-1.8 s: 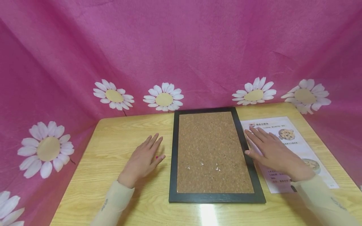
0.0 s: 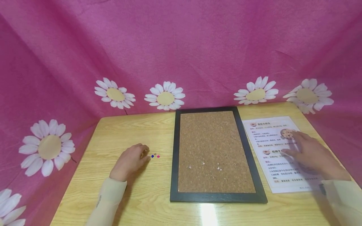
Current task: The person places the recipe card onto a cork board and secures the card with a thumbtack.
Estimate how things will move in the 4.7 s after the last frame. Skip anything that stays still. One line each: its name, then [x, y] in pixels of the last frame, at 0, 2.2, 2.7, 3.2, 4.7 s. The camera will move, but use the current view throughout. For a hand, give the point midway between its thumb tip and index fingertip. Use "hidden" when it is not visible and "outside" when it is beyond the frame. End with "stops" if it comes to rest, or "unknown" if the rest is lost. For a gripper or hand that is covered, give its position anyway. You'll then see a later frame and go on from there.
laminated recipe card: [288, 151] [291, 152] [287, 143] [283, 133] [225, 136]
pale pink thumbtack: hidden hidden hidden [149, 153] [167, 144]
left hand: [152, 154] [147, 156] [147, 155] [152, 151] [172, 143]
right hand: [283, 139] [309, 148] unknown

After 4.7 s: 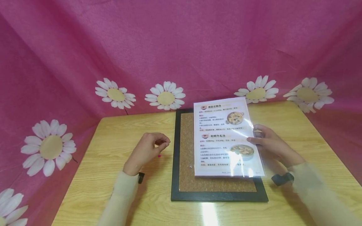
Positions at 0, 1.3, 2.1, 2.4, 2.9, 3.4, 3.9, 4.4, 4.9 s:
laminated recipe card: [226, 135] [211, 144] stops
pale pink thumbtack: [168, 144] [173, 143] [176, 123] [182, 116] [186, 115] stops
left hand: [173, 143] [177, 142] [179, 123] [184, 117] [188, 114] stops
right hand: [245, 133] [232, 138] [232, 140] [235, 140] [244, 140] stops

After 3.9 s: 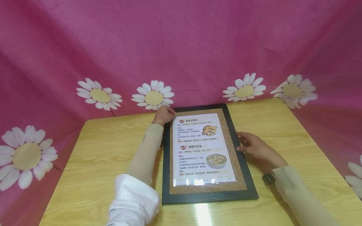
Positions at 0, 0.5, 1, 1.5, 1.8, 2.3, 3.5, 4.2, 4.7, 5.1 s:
left hand: [178, 115] [177, 115] [176, 115] [176, 114] [176, 114] [176, 114] [164, 127] [150, 147] [148, 155] [147, 156]

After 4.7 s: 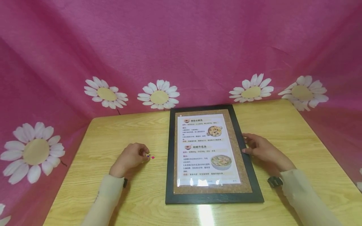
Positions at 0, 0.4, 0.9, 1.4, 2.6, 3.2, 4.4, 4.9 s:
blue thumbtack: [148, 155] [148, 156] [149, 155] [158, 140] [196, 117] [207, 111] [214, 113] [217, 113]
left hand: [152, 154] [152, 155] [152, 154] [163, 141] [200, 118] [208, 111] [215, 113] [216, 113]

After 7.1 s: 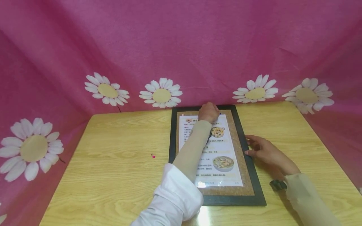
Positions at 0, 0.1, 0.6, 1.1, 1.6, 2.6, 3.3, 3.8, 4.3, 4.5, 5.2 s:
left hand: [219, 113] [219, 113] [219, 116] [220, 116] [218, 115] [199, 121] [174, 134] [161, 145] [158, 150] [157, 153] [158, 157]

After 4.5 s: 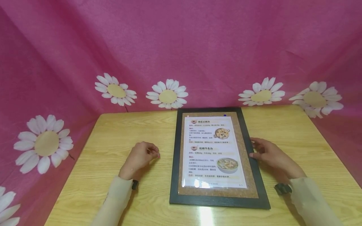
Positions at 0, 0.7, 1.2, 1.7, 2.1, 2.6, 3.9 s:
left hand: [162, 152] [163, 157] [166, 157] [168, 157] [167, 158] [182, 165] [195, 184]

